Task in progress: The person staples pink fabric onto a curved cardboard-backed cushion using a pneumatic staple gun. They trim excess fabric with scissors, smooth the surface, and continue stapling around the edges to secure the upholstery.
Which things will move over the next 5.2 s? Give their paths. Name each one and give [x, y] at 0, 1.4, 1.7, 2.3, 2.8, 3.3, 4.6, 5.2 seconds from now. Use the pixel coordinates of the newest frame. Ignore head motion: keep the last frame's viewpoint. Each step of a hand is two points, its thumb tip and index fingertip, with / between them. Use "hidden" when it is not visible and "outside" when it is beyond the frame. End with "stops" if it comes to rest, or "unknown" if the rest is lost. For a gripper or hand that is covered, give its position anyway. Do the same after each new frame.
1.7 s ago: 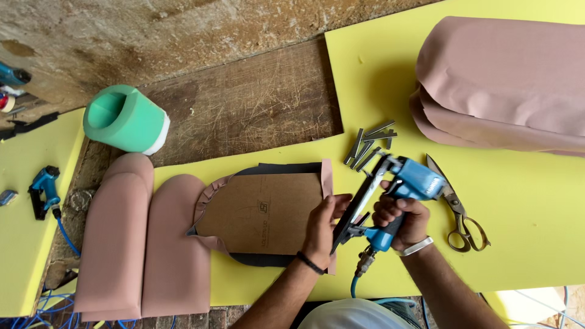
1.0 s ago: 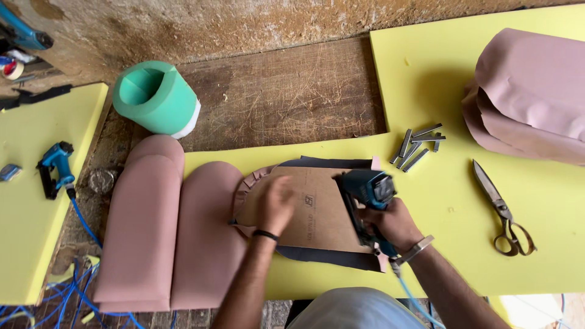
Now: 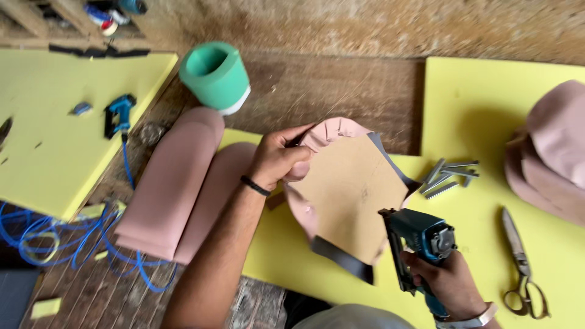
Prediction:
blue pneumatic staple gun: [419, 249] [434, 218] [432, 219] [424, 219] [390, 214] [392, 206] [425, 202] [396, 233]
pink cardboard-backed cushion: [346, 196] [353, 202] [349, 202] [349, 200] [346, 193] [346, 188] [350, 194] [363, 190]
left hand: [304, 154]/[309, 129] [361, 162]/[362, 133] [353, 168]/[363, 127] [348, 164]/[360, 123] [367, 119]/[349, 131] [359, 139]/[354, 112] [358, 159]/[360, 127] [337, 130]/[380, 129]
right hand: [406, 257]/[407, 258] [399, 217]/[408, 203] [400, 215]/[406, 207] [396, 213]/[404, 188] [367, 224]/[376, 220] [369, 219]/[374, 218] [399, 209]/[405, 202] [371, 227]/[374, 203]

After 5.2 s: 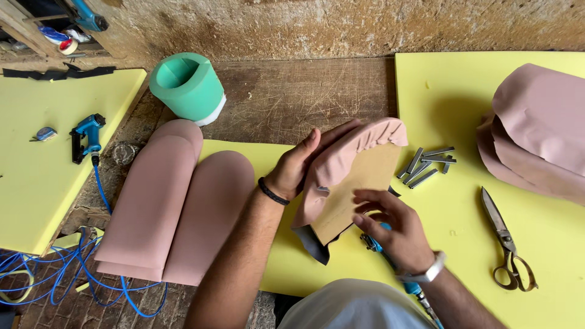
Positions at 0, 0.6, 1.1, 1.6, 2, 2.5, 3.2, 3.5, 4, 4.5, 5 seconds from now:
blue pneumatic staple gun: [377, 239] [377, 239] [377, 239] [377, 239] [386, 245] [401, 223] [385, 193] [366, 223] [384, 214] [378, 206] [388, 212]
pink cardboard-backed cushion: [349, 186] [345, 174] [342, 176] [343, 183] [343, 183] [343, 182] [339, 191] [346, 179] stops
left hand: [317, 129]/[359, 124] [326, 119]/[343, 101] [320, 131]/[331, 103] [334, 147]/[339, 113] [335, 144]/[341, 113] [340, 148]/[339, 113] [342, 166]/[337, 119] [316, 167]/[324, 126] [335, 167]/[327, 121] [330, 161]/[331, 122] [330, 156]/[330, 124]
right hand: [361, 222]/[361, 199] [315, 163]/[319, 168] [323, 147]/[332, 140] [338, 151]/[334, 149] [376, 239]/[390, 229] [393, 240]/[402, 235] [374, 206]/[379, 186] [362, 238]/[364, 227] [373, 229]/[372, 213] [370, 222]/[374, 207] [375, 230]/[382, 220]

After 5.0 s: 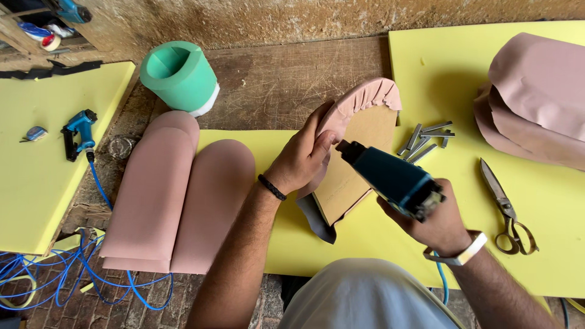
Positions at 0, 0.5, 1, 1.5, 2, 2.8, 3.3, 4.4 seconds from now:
blue pneumatic staple gun: [395, 181] [383, 185] [379, 196] [380, 178] [382, 168] [420, 216] [421, 205] [421, 205]
pink cardboard-backed cushion: [349, 160] [352, 155] [359, 149] [362, 141] [351, 150] [372, 156] [343, 164] [339, 185]
left hand: [332, 134]/[329, 101] [311, 151]/[323, 111] [331, 142]/[325, 113] [331, 140]/[328, 114] [319, 143]/[314, 113] [363, 172]/[359, 120] [296, 156]/[307, 136] [329, 115]/[330, 105]
right hand: [381, 204]/[387, 194] [379, 208]/[385, 202] [387, 222]/[385, 179] [387, 212]/[379, 162] [393, 200]/[392, 170] [407, 233]/[422, 205] [406, 219]/[399, 217] [356, 175]/[377, 157]

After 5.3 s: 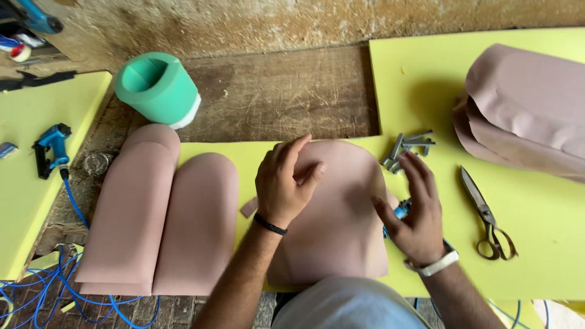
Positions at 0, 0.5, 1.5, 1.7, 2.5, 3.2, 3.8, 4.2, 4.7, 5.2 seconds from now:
blue pneumatic staple gun: [400, 214] [400, 214] [400, 214] [400, 214] [400, 214] [410, 229] [547, 226] [542, 230] stops
pink cardboard-backed cushion: [334, 215] [332, 216] [323, 208] [322, 208] [319, 198] [249, 227] [308, 224] [308, 222] [311, 218] [318, 216]
large metal scissors: [486, 216] [486, 216] [486, 216] [486, 216] [486, 216] [486, 216] [486, 216] [487, 215] [490, 288] outside
left hand: [327, 163]/[310, 133] [316, 157]/[308, 140] [297, 219]/[274, 193] [300, 252]/[281, 227] [296, 238]/[285, 227] [226, 247]/[232, 241] [369, 300]/[372, 305] [368, 281]/[368, 285] [376, 274]/[376, 282] [384, 271]/[376, 272]
right hand: [374, 201]/[407, 157] [328, 166]/[342, 135] [366, 217]/[387, 198] [376, 248]/[385, 233] [337, 257]/[340, 238] [395, 254]/[402, 229] [515, 241]/[526, 221] [470, 254]/[479, 230] [457, 306]/[457, 323] outside

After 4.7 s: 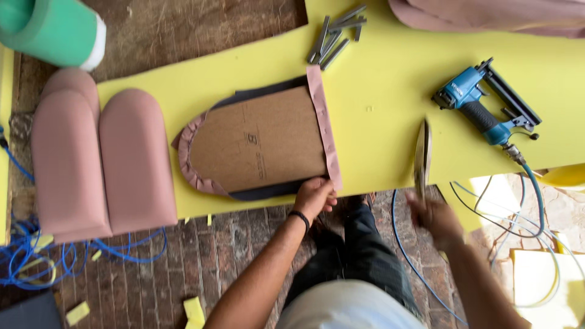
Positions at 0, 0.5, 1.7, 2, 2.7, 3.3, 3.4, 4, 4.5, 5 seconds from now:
pink cardboard-backed cushion: [261, 139] [261, 135] [260, 139] [259, 149] [261, 163] [261, 163] [261, 163] [263, 163] [272, 165] [276, 173]
large metal scissors: [422, 174] [354, 242] [351, 239] [372, 243] [346, 234] [340, 203] [338, 200] [309, 172] [290, 152] [299, 153]
small pink fabric scrap: hidden hidden hidden hidden [269, 148] [226, 198] [221, 204] [224, 178] stops
left hand: [332, 181]/[334, 188] [337, 177]/[332, 179] [330, 188]/[333, 192] [325, 204]/[331, 210] [279, 152]/[282, 153] [219, 180]/[193, 178] [232, 217]/[228, 219] [320, 120]/[312, 120] [335, 115]/[325, 122] [336, 113]/[327, 118]
right hand: [409, 196]/[412, 210] [362, 275]/[355, 282] [356, 260]/[360, 279] [398, 259]/[402, 278] [358, 258]/[372, 270] [356, 224]/[356, 240] [356, 218]/[353, 236] [308, 195]/[311, 213] [284, 177]/[282, 198] [299, 178]/[296, 196]

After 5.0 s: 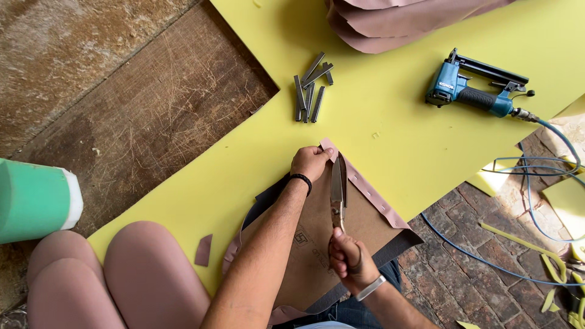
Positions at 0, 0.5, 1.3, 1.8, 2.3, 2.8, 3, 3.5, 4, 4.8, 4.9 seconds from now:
pink cardboard-backed cushion: [315, 238] [311, 237] [309, 238] [309, 238] [309, 238] [296, 227] [283, 243] [306, 214] [336, 217] [342, 201] [342, 198]
large metal scissors: [338, 210] [367, 198] [368, 178] [359, 161] [400, 129] [390, 132] stops
small pink fabric scrap: [271, 273] [271, 273] [271, 273] [271, 273] [271, 273] [279, 238] [282, 226] [289, 198] [357, 79] stops
small pink fabric scrap: hidden hidden [321, 154] [313, 151] [215, 262] stops
left hand: [332, 151]/[324, 159] [327, 156]/[323, 167] [322, 165]/[319, 170] [318, 152]/[315, 152] [235, 271]/[215, 263] [236, 238]/[221, 235] [267, 256]/[272, 236] [272, 192]/[256, 177] [355, 136]/[371, 137] [373, 138]/[376, 135] [374, 133]/[377, 123]
right hand: [337, 230]/[342, 250] [383, 214]/[392, 233] [375, 197]/[396, 206] [372, 185]/[388, 194] [411, 156]/[419, 144] [351, 159]/[360, 144] [331, 146]/[339, 129] [339, 149]/[350, 121] [361, 165]/[376, 150] [382, 147]/[386, 168] [377, 146]/[377, 166]

